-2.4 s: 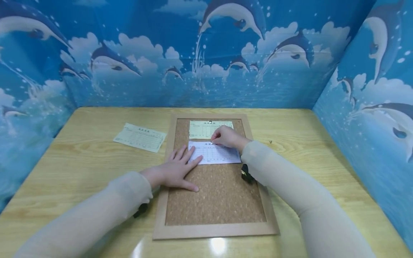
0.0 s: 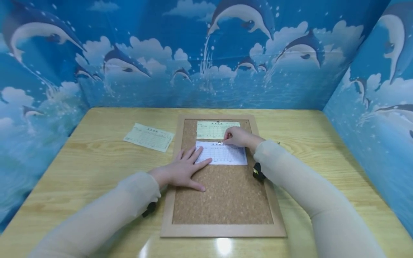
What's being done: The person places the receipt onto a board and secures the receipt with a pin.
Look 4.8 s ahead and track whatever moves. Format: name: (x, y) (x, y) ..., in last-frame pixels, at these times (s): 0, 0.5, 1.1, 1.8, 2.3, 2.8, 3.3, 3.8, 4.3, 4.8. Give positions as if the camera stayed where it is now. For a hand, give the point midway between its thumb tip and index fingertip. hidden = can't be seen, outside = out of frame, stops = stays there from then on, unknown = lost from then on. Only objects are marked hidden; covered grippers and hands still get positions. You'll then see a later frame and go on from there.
right hand: (224, 143) (224, 142) (224, 143) (220, 145) (214, 147) (201, 147) (190, 147) (181, 145) (177, 142) (172, 143)

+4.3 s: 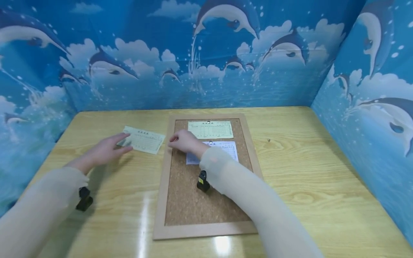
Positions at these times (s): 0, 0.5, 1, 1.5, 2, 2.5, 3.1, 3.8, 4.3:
pale green receipt: (141, 140) (141, 140) (142, 139) (141, 140) (140, 141) (140, 141) (140, 140) (135, 141) (131, 143)
left hand: (130, 140) (124, 136) (125, 138) (125, 140) (126, 141) (126, 141) (123, 146) (113, 134) (108, 137)
right hand: (168, 143) (163, 144) (154, 138) (151, 136) (151, 135) (150, 136) (154, 135) (152, 146) (155, 148)

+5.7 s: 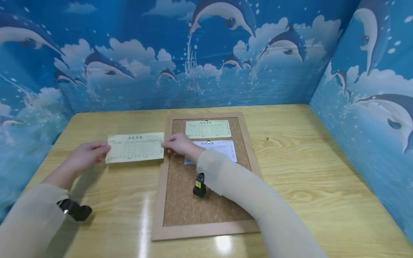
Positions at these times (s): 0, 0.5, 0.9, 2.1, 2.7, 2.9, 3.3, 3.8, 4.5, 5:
pale green receipt: (135, 148) (139, 151) (142, 150) (155, 151) (164, 152) (166, 151) (171, 151) (176, 152) (181, 154) (185, 155)
left hand: (109, 147) (113, 151) (115, 151) (129, 152) (138, 153) (141, 153) (146, 152) (151, 154) (154, 156) (159, 156)
right hand: (161, 147) (165, 150) (167, 149) (181, 148) (190, 149) (192, 148) (197, 149) (202, 150) (206, 152) (210, 152)

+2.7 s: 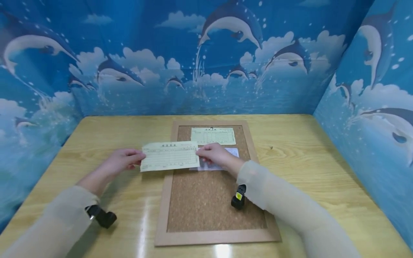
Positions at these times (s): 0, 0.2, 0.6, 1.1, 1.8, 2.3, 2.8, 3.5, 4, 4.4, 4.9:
pale green receipt: (170, 156) (172, 156) (177, 156) (182, 157) (186, 159) (190, 160) (193, 161) (198, 161) (203, 162) (206, 163) (209, 165)
left hand: (145, 157) (147, 157) (152, 156) (157, 158) (161, 160) (165, 161) (168, 162) (173, 164) (178, 165) (181, 165) (184, 166)
right hand: (195, 154) (198, 154) (202, 155) (208, 156) (211, 158) (215, 158) (218, 159) (223, 160) (228, 162) (231, 162) (234, 164)

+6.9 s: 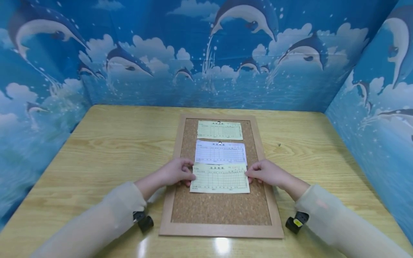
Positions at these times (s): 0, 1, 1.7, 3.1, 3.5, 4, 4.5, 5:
left hand: (195, 172) (195, 173) (203, 190) unknown
right hand: (247, 177) (250, 180) (244, 179) (237, 187) (241, 184) (269, 154) (283, 148) (283, 146)

